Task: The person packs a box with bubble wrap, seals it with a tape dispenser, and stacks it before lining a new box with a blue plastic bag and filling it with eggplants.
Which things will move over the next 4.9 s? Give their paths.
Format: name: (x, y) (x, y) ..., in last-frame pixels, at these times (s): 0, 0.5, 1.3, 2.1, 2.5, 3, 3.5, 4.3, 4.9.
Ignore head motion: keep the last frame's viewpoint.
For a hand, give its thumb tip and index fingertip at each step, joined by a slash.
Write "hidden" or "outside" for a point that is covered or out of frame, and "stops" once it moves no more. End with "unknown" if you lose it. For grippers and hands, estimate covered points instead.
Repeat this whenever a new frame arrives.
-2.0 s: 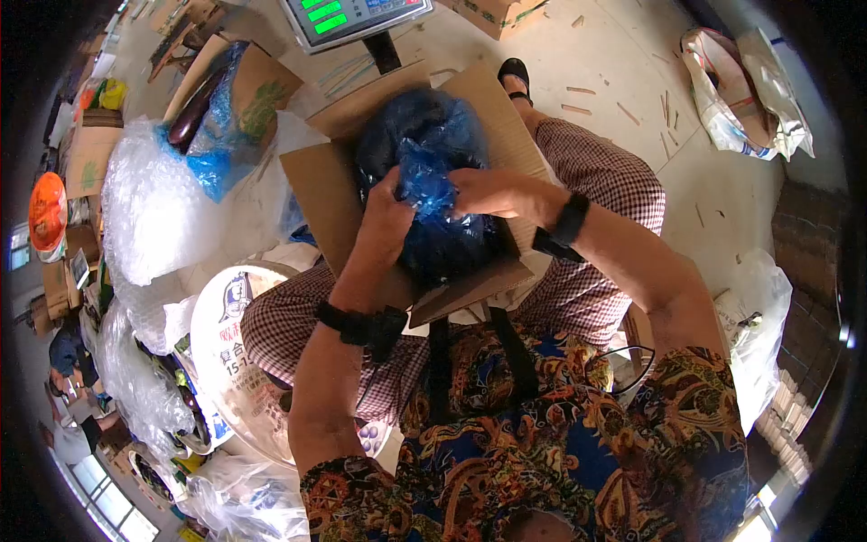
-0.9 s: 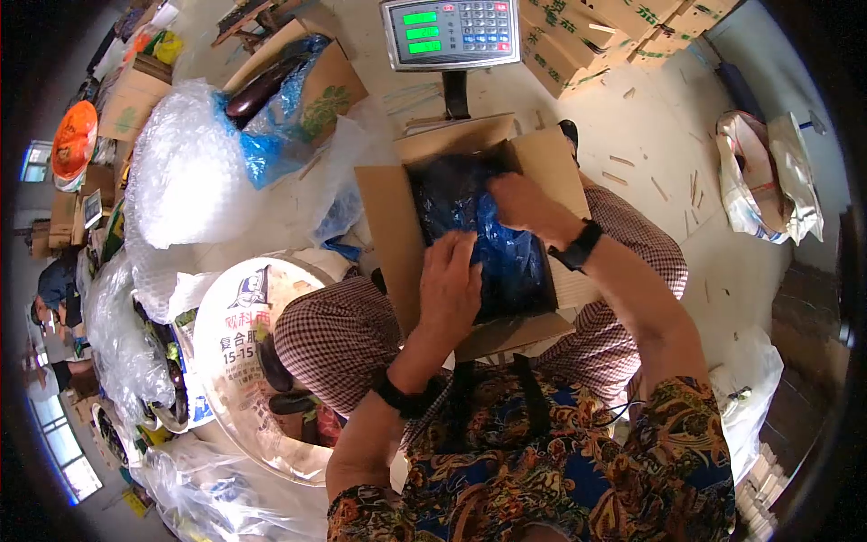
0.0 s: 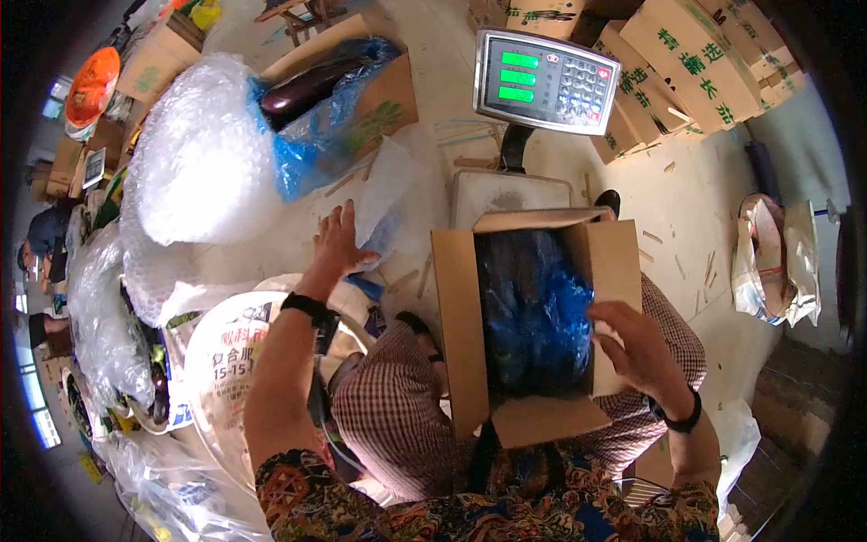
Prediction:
bubble wrap sheet: (396, 196) (350, 192) (631, 421) (666, 451) (659, 417) (525, 438) (287, 351) (546, 477) (574, 379)
bubble wrap sheet: hidden hidden (723, 313) (687, 398) (686, 390) (685, 367) (720, 265) (685, 319) (685, 319)
left hand: (368, 256)/(349, 202) (334, 197)/(347, 189) (669, 374)/(732, 323) (652, 457)/(684, 416) (596, 452)/(629, 432) (439, 412)/(440, 378) (195, 309)/(209, 292) (493, 300)/(531, 263) (589, 354)/(559, 283)
right hand: (598, 338)/(596, 314) (541, 346)/(538, 265) (732, 379)/(715, 355) (627, 503)/(648, 456) (646, 452)/(656, 441) (735, 422)/(743, 401) (770, 291)/(778, 273) (561, 503)/(569, 366) (559, 359)/(546, 322)

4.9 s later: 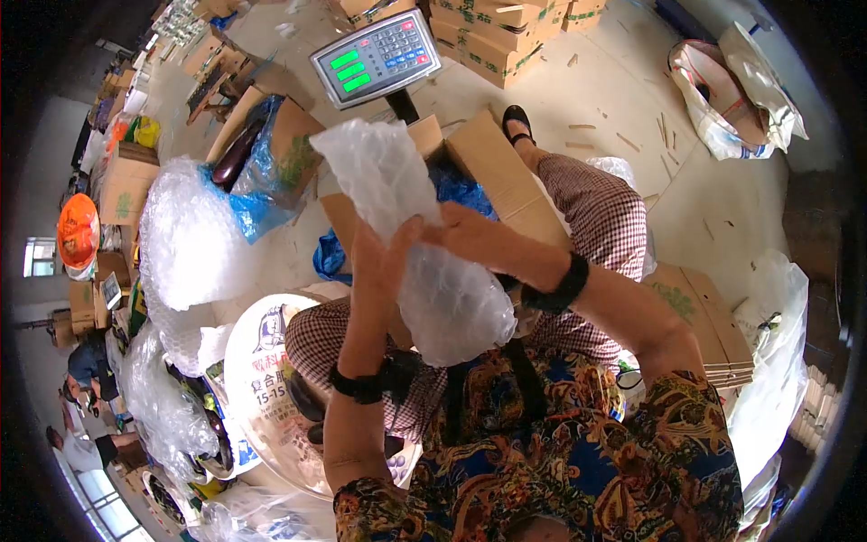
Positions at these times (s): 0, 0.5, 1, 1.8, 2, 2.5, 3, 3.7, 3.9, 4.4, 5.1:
cardboard box with green print: (481, 183) (481, 183) (481, 183) (481, 183) (481, 183) (434, 212) (444, 235) (446, 224) (433, 238) (442, 227) (444, 225)
bubble wrap sheet: (417, 244) (444, 235) (444, 237) (441, 234) (431, 227) (440, 227) (431, 234) (431, 234) (431, 234) (431, 234) hidden
left hand: (405, 216)/(368, 182) (420, 219)/(388, 190) (445, 220)/(425, 193) (426, 212)/(410, 196) (407, 206)/(397, 193) (395, 180)/(385, 161) (453, 220)/(424, 189) (460, 274)/(426, 199) (456, 267)/(425, 200) (392, 211)/(377, 198) (433, 214)/(404, 188)
right hand: (413, 238)/(409, 220) (448, 218)/(459, 218) (469, 224)/(460, 191) (425, 203)/(428, 180) (440, 242)/(430, 194) (447, 272)/(420, 213) (512, 324)/(491, 270) (519, 192)/(519, 179) (455, 229)/(468, 209) (462, 225)/(478, 188) (474, 227)/(491, 194)

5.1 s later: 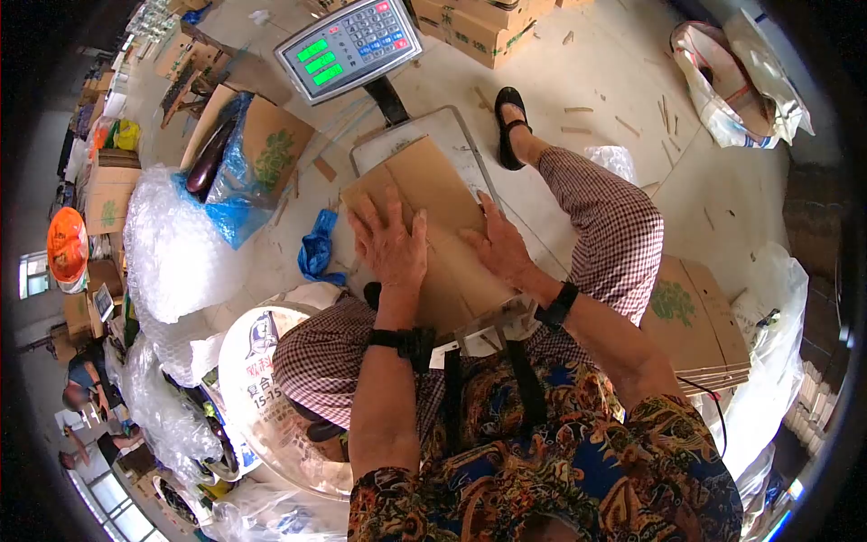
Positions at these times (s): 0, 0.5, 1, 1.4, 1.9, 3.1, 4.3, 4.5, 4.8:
cardboard box with green print: (431, 237) (434, 238) (431, 237) (431, 235) (425, 233) (419, 202) stops
yellow tape dispenser: hidden hidden hidden hidden hidden (604, 205) (581, 183) (586, 129) (541, 59)
left hand: (419, 220)/(385, 193) (415, 213)/(396, 181) (402, 206)/(374, 181) (404, 174)/(380, 144) (408, 165)/(385, 138) (417, 174)/(407, 143) (408, 192)/(414, 140) (415, 192)/(416, 144) (504, 193)/(505, 119)
right hand: (465, 233)/(483, 195) (451, 239)/(478, 176) (460, 247)/(486, 205) (427, 207)/(459, 157) (430, 242)/(461, 165) (648, 231)/(668, 206) (592, 172)/(602, 162) (620, 133)/(612, 126) (606, 74)/(586, 64)

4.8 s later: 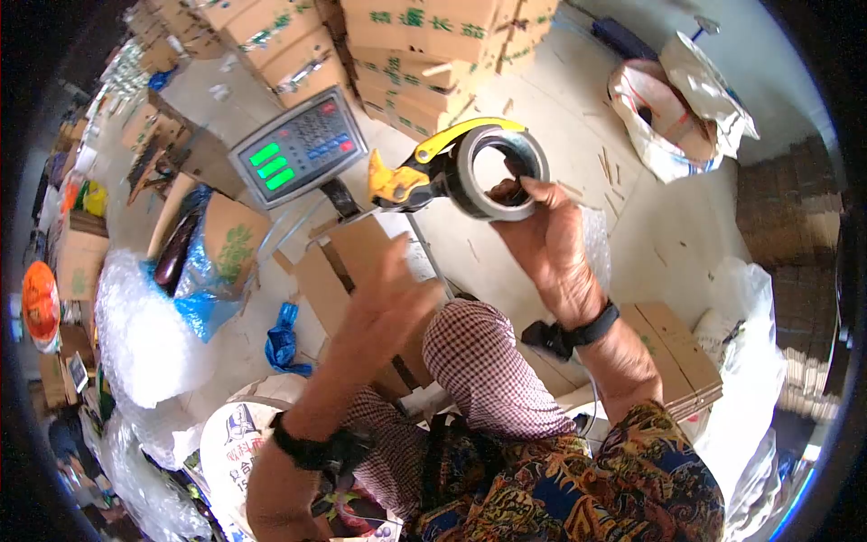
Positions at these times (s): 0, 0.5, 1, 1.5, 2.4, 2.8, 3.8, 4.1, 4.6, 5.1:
cardboard box with green print: (366, 298) (366, 298) (366, 298) (366, 298) (366, 298) (366, 298) (370, 309) (379, 317) (372, 306) (397, 316)
yellow tape dispenser: (467, 171) (414, 254) (387, 267) (354, 284) (364, 302) (358, 301) (369, 303) (387, 295) (451, 262) (440, 279)
left hand: (436, 318)/(431, 253) (417, 327)/(381, 290) (266, 330)/(287, 298) (282, 307)/(297, 310) (294, 348)/(298, 351) (344, 332)/(336, 319) (369, 233)/(371, 211) (375, 240)/(376, 222) (342, 230)/(341, 208) (324, 290)/(348, 291)
right hand: (528, 182)/(510, 171) (457, 349)/(413, 208) (396, 336)/(358, 264) (372, 314)/(336, 261) (398, 305)/(364, 274) (395, 306)/(361, 273) (401, 305)/(364, 271) (425, 293)/(387, 260) (473, 267)/(451, 243) (459, 284)/(441, 257)

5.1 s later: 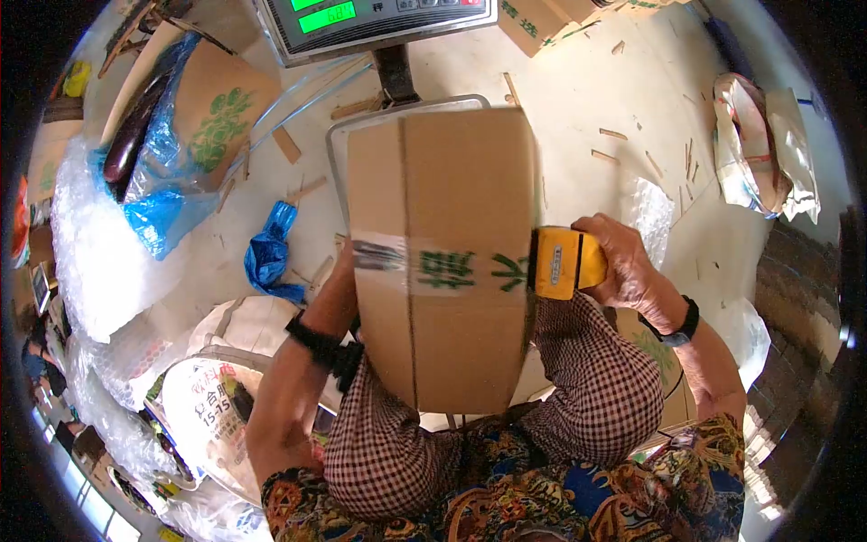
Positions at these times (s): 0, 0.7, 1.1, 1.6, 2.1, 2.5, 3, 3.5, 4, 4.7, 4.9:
cardboard box with green print: (443, 257) (389, 248) (388, 246) (428, 244) (420, 237) (376, 229) (372, 227) (372, 226) (500, 228) (451, 262) (423, 242)
yellow tape dispenser: (566, 262) (362, 272) (535, 242) (560, 248) (392, 234) (535, 245) (581, 256) (502, 211) (667, 183) (502, 191) (561, 202)
left hand: (359, 213)/(391, 216) (323, 240)/(303, 204) (299, 222)/(294, 214) (331, 205)/(368, 204) (343, 210)/(334, 171) (295, 202)/(299, 206) (289, 200)/(288, 207) (294, 201)/(295, 190) (549, 280)/(585, 229) (341, 267)/(378, 269) (296, 253)/(320, 244)
right hand: (578, 270)/(578, 231) (414, 288)/(395, 228) (552, 259)/(556, 219) (562, 266)/(571, 225) (459, 265)/(447, 198) (558, 273)/(568, 229) (586, 271)/(596, 241) (476, 228)/(473, 213) (674, 165)/(658, 156) (498, 173)/(480, 163) (582, 201)/(542, 151)

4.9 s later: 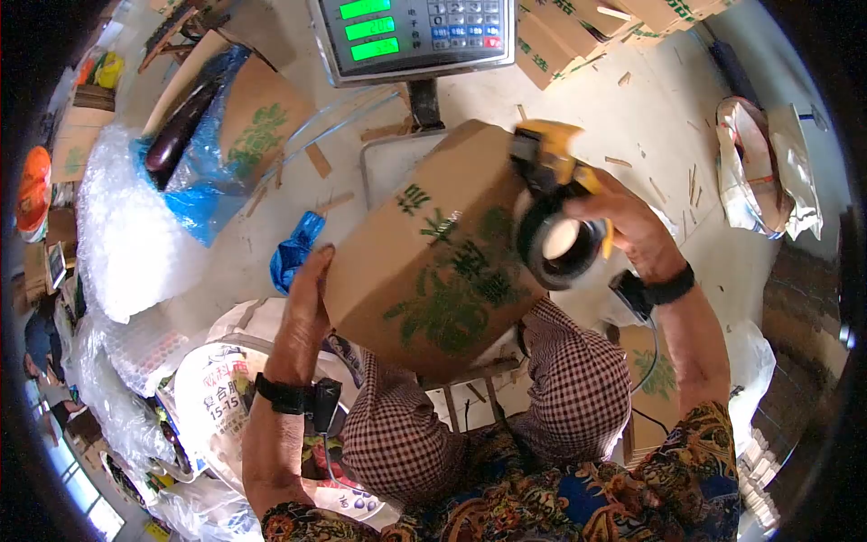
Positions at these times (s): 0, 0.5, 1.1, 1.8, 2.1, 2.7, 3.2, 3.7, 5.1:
cardboard box with green print: (440, 253) (458, 247) (461, 236) (461, 236) (461, 236) (461, 236) (461, 236) (443, 250) (498, 239)
yellow tape dispenser: (555, 210) (592, 266) (527, 266) (453, 274) (450, 262) (411, 257) (419, 253) (418, 254) (602, 247)
left hand: (329, 250)/(349, 246) (365, 208)/(334, 181) (383, 269)/(415, 240) (370, 271)/(382, 273) (256, 286)/(262, 295) (335, 247)/(334, 252) (368, 251)/(348, 242) (351, 214)/(328, 186) (350, 211)/(330, 187)
right hand: (571, 207)/(541, 170) (594, 259)/(584, 223) (519, 327)/(536, 246) (470, 327)/(480, 251) (478, 301)/(478, 238) (436, 275)/(435, 230) (441, 277)/(438, 239) (450, 272)/(447, 225) (603, 264)/(613, 237)

